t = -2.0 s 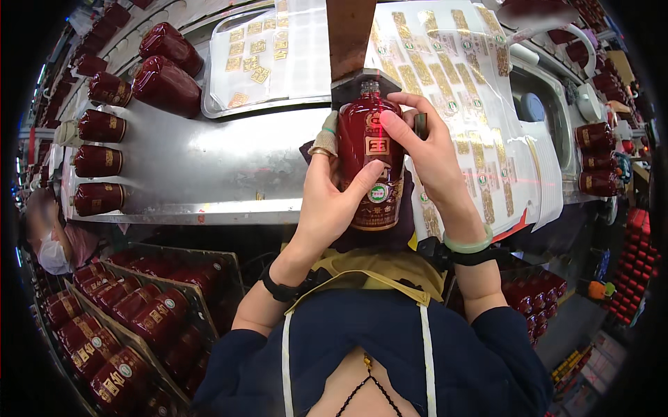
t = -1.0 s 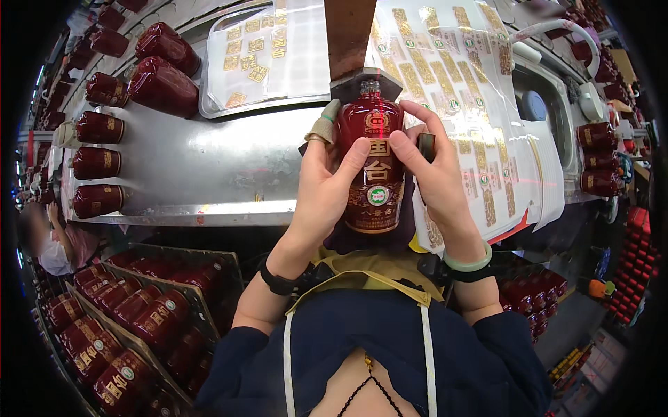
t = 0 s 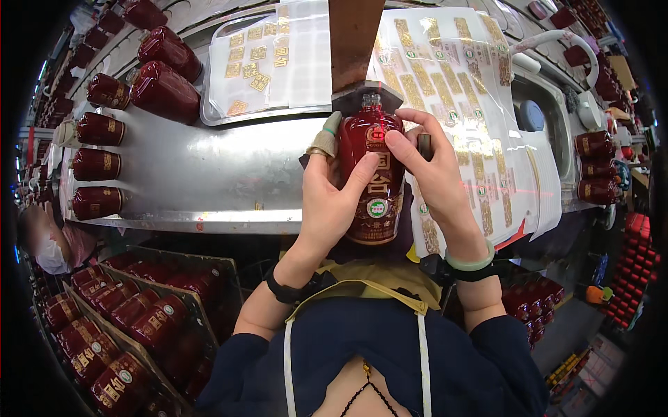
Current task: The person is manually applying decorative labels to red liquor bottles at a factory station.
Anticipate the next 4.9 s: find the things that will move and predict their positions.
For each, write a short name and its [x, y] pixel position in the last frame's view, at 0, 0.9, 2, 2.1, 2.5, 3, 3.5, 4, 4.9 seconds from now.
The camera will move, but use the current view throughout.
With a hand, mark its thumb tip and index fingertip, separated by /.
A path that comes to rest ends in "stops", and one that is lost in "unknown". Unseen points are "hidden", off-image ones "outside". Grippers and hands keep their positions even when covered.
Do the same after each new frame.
dark green scraper card: [424, 145] [406, 93] [380, 120] [375, 133] [384, 140] [379, 196] [352, 201] [420, 133] [419, 150]
left hand: [374, 155]/[344, 116] [362, 153]/[343, 118] [372, 177]/[347, 129] [352, 169]/[336, 128] [295, 151]/[319, 124] [300, 154]/[325, 128] [290, 153]/[314, 130] [366, 117]/[369, 109] [372, 164]/[374, 119]
right hand: [388, 138]/[396, 116] [422, 87]/[403, 70] [403, 141]/[385, 131] [401, 148]/[381, 143] [406, 143]/[391, 135] [394, 217]/[376, 220] [376, 209]/[354, 213] [389, 129]/[402, 120] [399, 121]/[397, 119]

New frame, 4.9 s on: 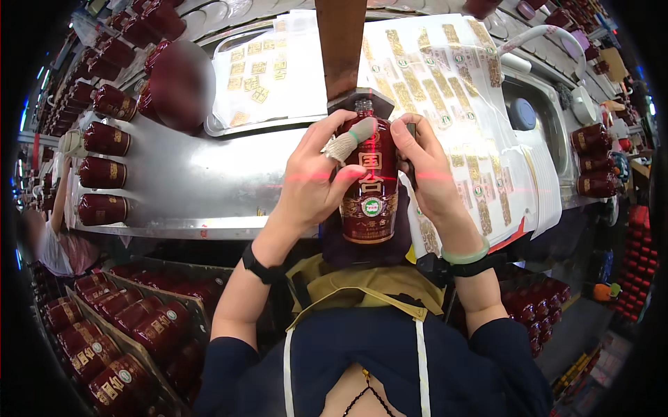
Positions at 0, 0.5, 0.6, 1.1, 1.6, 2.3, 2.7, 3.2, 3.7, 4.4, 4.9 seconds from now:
dark green scraper card: [411, 151] [415, 163] [414, 164] [410, 146] [337, 197] [368, 212] [425, 108] [436, 135] [399, 120] [370, 269] [395, 227]
left hand: [367, 166]/[366, 124] [369, 179]/[372, 127] [370, 177]/[367, 125] [369, 175]/[367, 131] [285, 171]/[306, 125] [286, 192]/[315, 140] [381, 232]/[378, 167] [385, 238]/[385, 172] [361, 157]/[354, 114] [322, 269]/[330, 185] [332, 278]/[332, 192]
right hand: [390, 125]/[390, 124] [407, 120]/[396, 124] [406, 120]/[395, 124] [412, 118]/[392, 111] [351, 193]/[342, 180] [385, 220]/[368, 222] [433, 110]/[440, 95] [440, 129]/[449, 116] [410, 126]/[409, 111] [395, 263]/[382, 264] [404, 227]/[403, 220]

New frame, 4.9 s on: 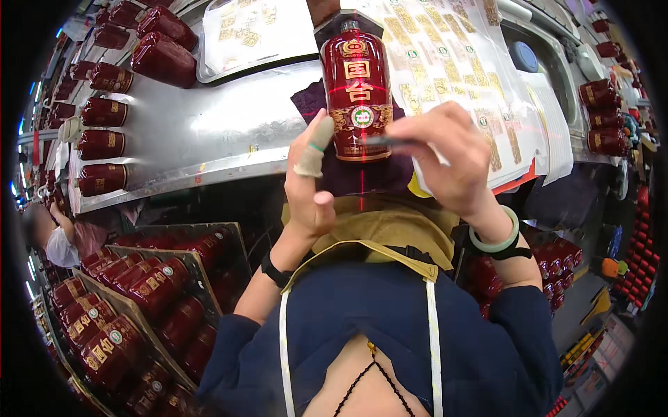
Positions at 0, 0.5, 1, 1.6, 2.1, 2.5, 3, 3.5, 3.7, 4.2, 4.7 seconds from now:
red liquor bottle with gold labels: [357, 92] [357, 92] [358, 93] [352, 94] [357, 112] [97, 109] [120, 62] [127, 57] stops
plain red liquor bottle: [163, 59] [163, 59] [163, 59] [163, 59] [163, 59] [163, 59] [163, 59] [163, 59] [163, 59] [158, 69] [343, 114]
dark green scraper card: [390, 142] [394, 147] [426, 106] [453, 127] [424, 163] [444, 135] [439, 130] [420, 124] [418, 129] [441, 164] [393, 173]
left hand: [321, 195]/[323, 115] [345, 189]/[338, 141] [292, 75]/[321, 66] [354, 63]/[349, 60] [350, 67]/[362, 79] [87, 101]/[82, 103] [126, 44]/[107, 64] [129, 41]/[105, 67] [106, 59]/[128, 44] [179, 56]/[150, 61] [318, 76]/[341, 76]
right hand: [401, 144]/[398, 131] [407, 152]/[407, 142] [426, 115]/[433, 101] [459, 124]/[458, 108] [380, 174]/[420, 147] [409, 133]/[430, 119] [414, 123]/[427, 113] [397, 121]/[410, 110] [393, 125]/[407, 114] [415, 151]/[426, 142] [347, 189]/[374, 98]

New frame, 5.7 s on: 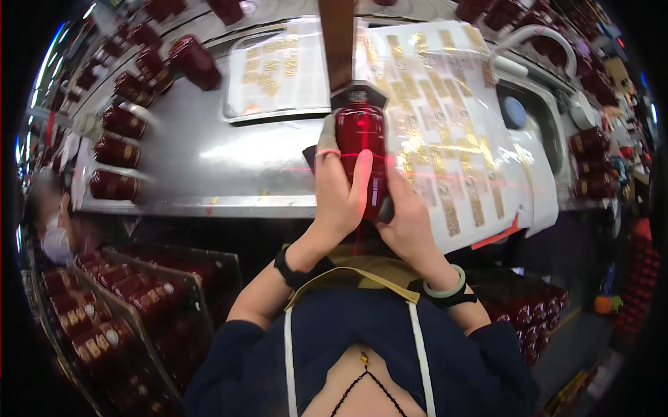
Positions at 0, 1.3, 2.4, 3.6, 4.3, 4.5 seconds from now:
thin gold label strip: hidden [524, 164] [365, 217] [366, 211] stops
left hand: [366, 154]/[347, 125] [382, 183]/[343, 128] [360, 219]/[335, 163] [351, 207]/[332, 166] stops
right hand: [375, 215]/[391, 154] [538, 174]/[537, 176] [386, 221]/[387, 219] [381, 210]/[386, 212] stops

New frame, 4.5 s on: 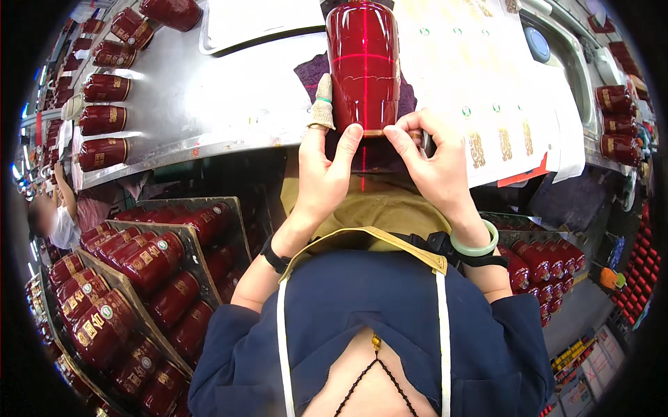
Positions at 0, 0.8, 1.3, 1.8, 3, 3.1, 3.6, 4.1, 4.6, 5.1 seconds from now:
dark green scraper card: [428, 143] [427, 140] [451, 138] [448, 136] [450, 133] [449, 133] [447, 134] [439, 135] stops
thin gold label strip: [373, 132] [372, 133] [380, 131] [390, 131] [385, 129] [388, 130] [381, 130] [375, 130] [380, 129] [374, 131]
left hand: [356, 126]/[330, 80] [356, 135]/[357, 125] [348, 130]/[349, 122] [361, 133]/[372, 129] [362, 132]/[365, 122] [365, 132]/[369, 121] [357, 131]/[350, 114] [348, 128]/[351, 122] [362, 128]/[365, 117] [367, 132]/[372, 123]
right hand: [389, 131]/[399, 132] [388, 130]/[400, 133] [411, 133]/[419, 135] [410, 130]/[419, 135] [413, 130]/[422, 133] [413, 129]/[422, 133] [410, 130]/[420, 131] [400, 131]/[411, 133] stops

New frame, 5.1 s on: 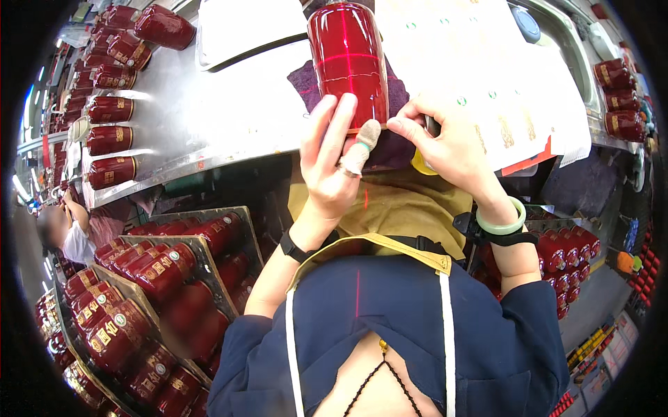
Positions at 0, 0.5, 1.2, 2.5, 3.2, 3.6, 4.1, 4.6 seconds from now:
dark green scraper card: [431, 125] [431, 126] [430, 126] [414, 123] [417, 115] [393, 144] stops
left hand: [361, 131]/[364, 122] [353, 129]/[352, 114] [361, 131]/[365, 121] [343, 131]/[344, 123] [378, 130]/[359, 113] [351, 126]/[353, 91] [351, 126]/[341, 85] [346, 128]/[346, 91]
right hand: [391, 124]/[402, 126] [389, 125]/[402, 126] [389, 124]/[400, 125] [375, 121]/[392, 126] [421, 99]/[414, 87] [389, 122]/[390, 112] [394, 120]/[394, 113] [395, 121]/[395, 113]

